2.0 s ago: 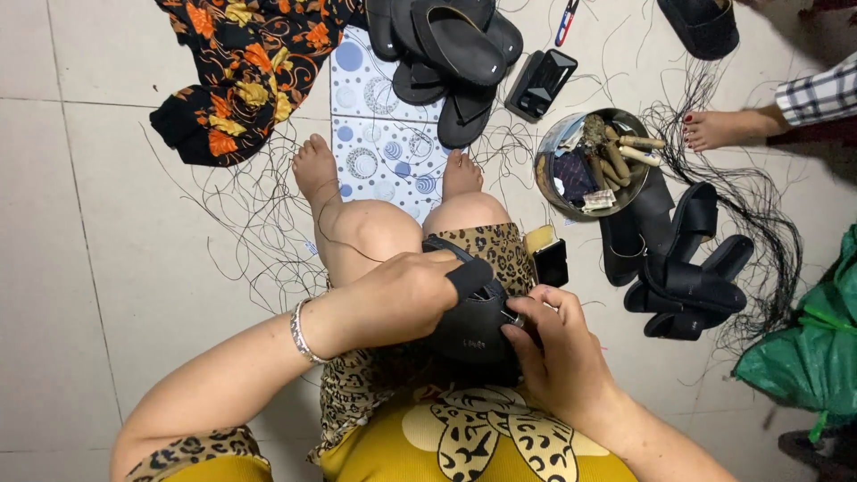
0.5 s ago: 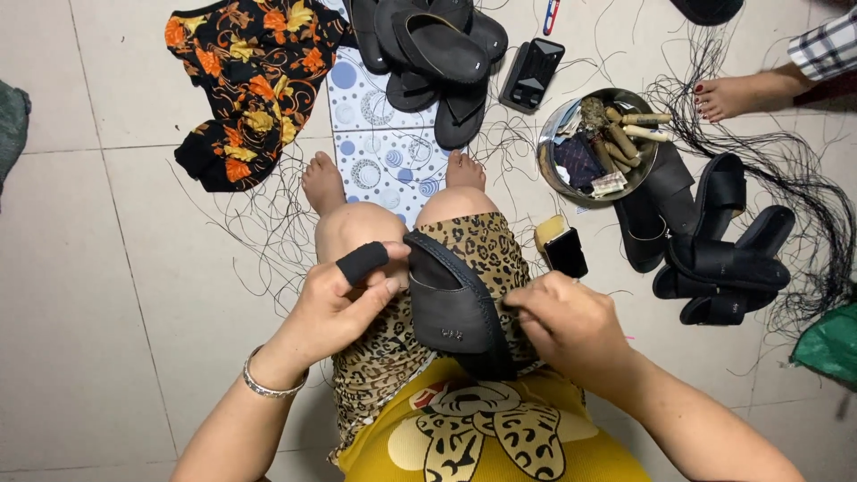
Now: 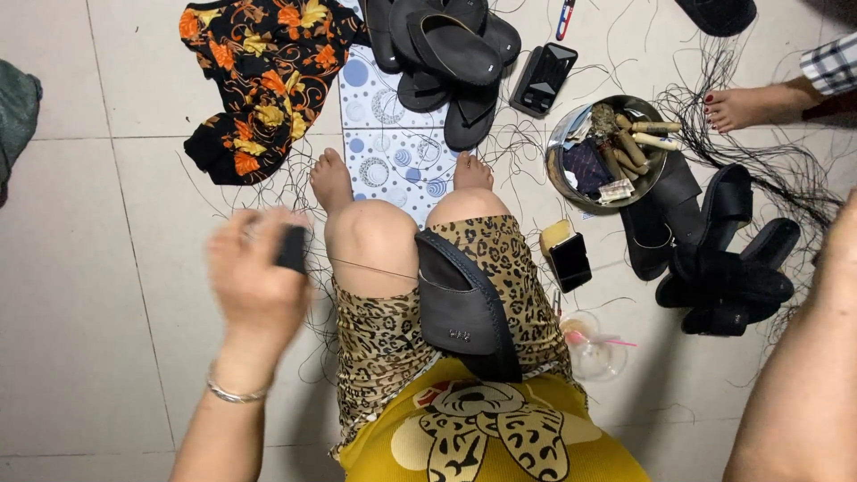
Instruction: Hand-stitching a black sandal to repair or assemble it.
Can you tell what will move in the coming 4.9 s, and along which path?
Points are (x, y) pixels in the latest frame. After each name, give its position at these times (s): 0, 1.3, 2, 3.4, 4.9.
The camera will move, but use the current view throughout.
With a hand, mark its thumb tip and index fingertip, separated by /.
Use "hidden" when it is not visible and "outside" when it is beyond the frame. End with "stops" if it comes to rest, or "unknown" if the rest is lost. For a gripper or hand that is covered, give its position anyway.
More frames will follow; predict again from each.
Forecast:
black stitching thread: (368, 268) (374, 293) hidden hidden (415, 285)
left hand: (294, 266)/(311, 236) (333, 251)/(323, 229) (457, 289)/(420, 273) (440, 282)/(446, 287) (399, 289)/(413, 271)
right hand: outside/(842, 191) (556, 314)/(513, 275) (549, 320)/(502, 292) (510, 311)/(512, 290) (524, 302)/(511, 290)

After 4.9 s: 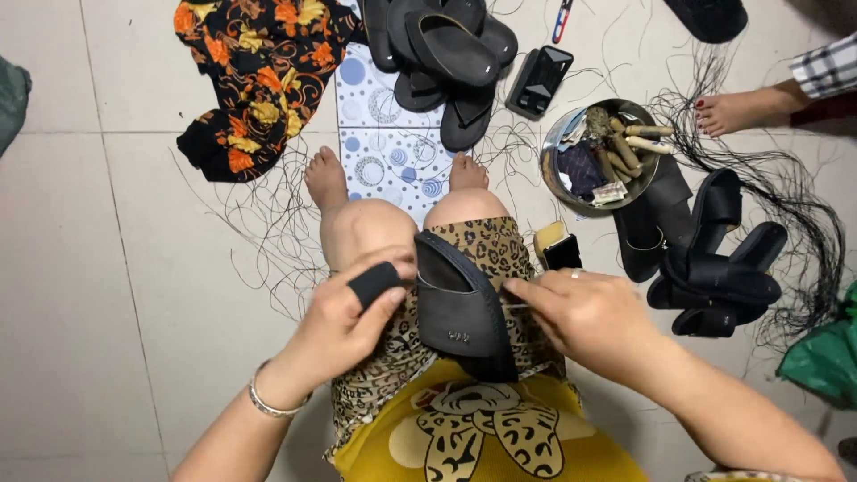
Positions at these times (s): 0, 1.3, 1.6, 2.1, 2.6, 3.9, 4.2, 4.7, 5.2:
stitching awl: (528, 307) (601, 236) (510, 299) (507, 297) (504, 302) hidden hidden hidden hidden
black stitching thread: (418, 284) (372, 246) (361, 246) (361, 246) (361, 246) hidden (413, 265) (383, 263) (383, 295)
left hand: (403, 289)/(417, 270) (277, 225)/(273, 220) (466, 322)/(457, 286) (477, 312)/(445, 321) (465, 311)/(448, 306) (458, 294)/(451, 303) (399, 261)/(400, 238) (334, 248)/(336, 239) (451, 340)/(418, 353)
right hand: (526, 302)/(513, 290) (582, 255)/(578, 209) (540, 317)/(496, 286) (568, 314)/(503, 290) (526, 323)/(497, 296) (548, 323)/(523, 293) (565, 323)/(575, 320) (641, 219)/(645, 218) (516, 301)/(499, 268)

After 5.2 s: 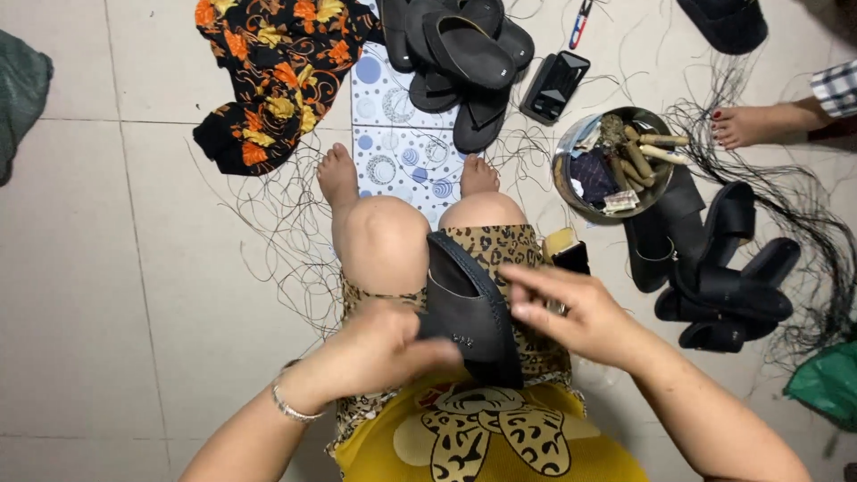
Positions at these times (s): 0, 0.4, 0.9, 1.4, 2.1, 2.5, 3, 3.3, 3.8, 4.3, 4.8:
stitching awl: hidden hidden hidden (515, 304) (521, 304) (506, 294) (515, 296) (520, 297) (622, 293) hidden hidden
black stitching thread: (388, 295) (383, 289) (379, 284) hidden hidden hidden hidden hidden (552, 291) (497, 271) (447, 252)
left hand: (454, 342)/(421, 354) (446, 283)/(403, 293) (268, 255)/(241, 245) (470, 289)/(434, 271) (478, 284)/(438, 270) (476, 266)/(433, 268) (444, 336)/(454, 319) (461, 291)/(459, 295) (426, 294)/(429, 270) (407, 291)/(415, 267) (417, 334)/(446, 334)
right hand: (521, 305)/(505, 272) (543, 275)/(542, 328) (573, 305)/(543, 262) (559, 324)/(506, 294) (562, 327)/(510, 292) (505, 307)/(516, 299) (518, 305)/(529, 306) (511, 307)/(509, 275) (603, 311)/(569, 272) (542, 310)/(515, 286) (699, 193)/(703, 165)

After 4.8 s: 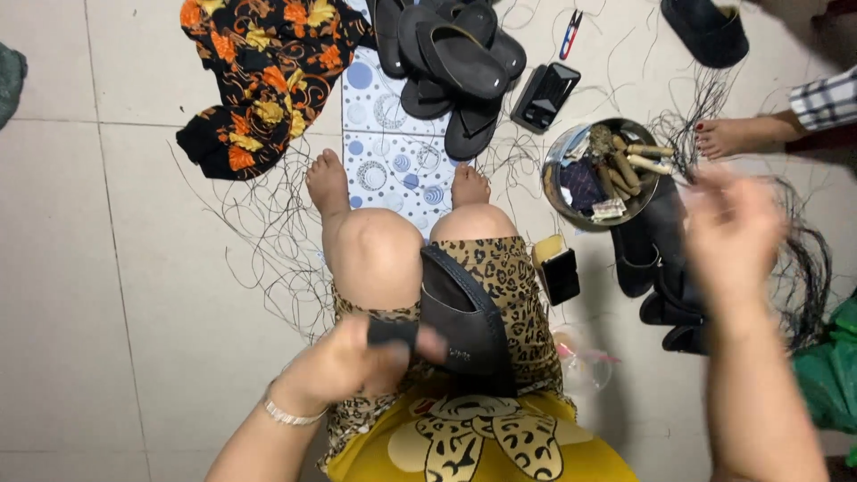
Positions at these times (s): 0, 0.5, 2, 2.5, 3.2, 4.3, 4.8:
black slide sandal: (465, 321) (465, 321) (460, 325) (472, 327) (467, 322) (462, 325) (467, 304)
black stitching thread: (447, 268) (396, 247) (336, 255) (373, 269) (419, 286) (344, 278) (369, 301)
left hand: (413, 352)/(442, 352) (315, 147)/(350, 152) (418, 308)/(405, 306) (463, 320)/(458, 335) (404, 300)/(408, 274) (439, 296)/(399, 304) (301, 302)/(311, 290)
right hand: (687, 210)/(690, 183) (537, 292)/(534, 331) (498, 332)/(499, 295) (512, 333)/(500, 307) (519, 302)/(512, 292) (549, 275)/(552, 317) (473, 336)/(479, 249)

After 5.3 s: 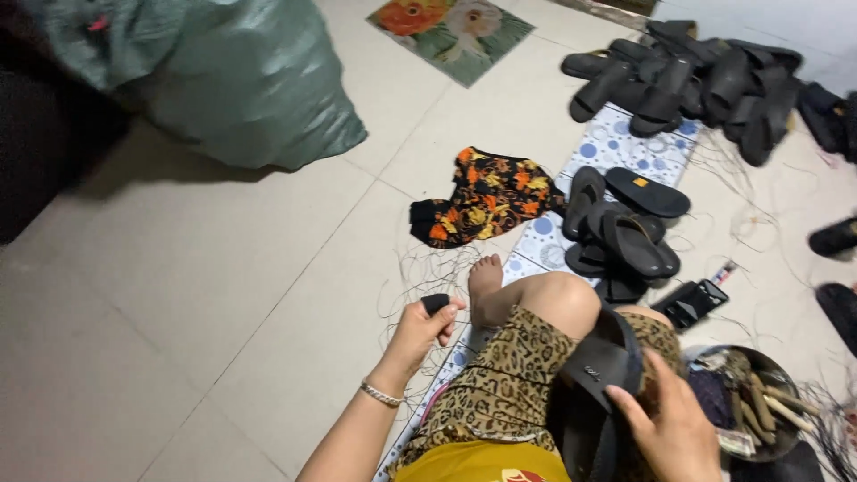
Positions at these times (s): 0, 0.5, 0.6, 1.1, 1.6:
black slide sandal: (599, 388) (590, 396) (580, 406) (582, 395) (580, 405)
black stitching thread: (491, 331) (454, 342) (474, 374) hidden hidden
left hand: (456, 307)/(464, 306) (433, 327)/(439, 322) (428, 334)/(433, 328) (587, 358)/(591, 327) (615, 380)/(601, 352)
right hand: (609, 394)/(642, 350) (586, 412)/(647, 375) (575, 435)/(629, 394) (650, 459)/(650, 401) (655, 454)/(651, 394)

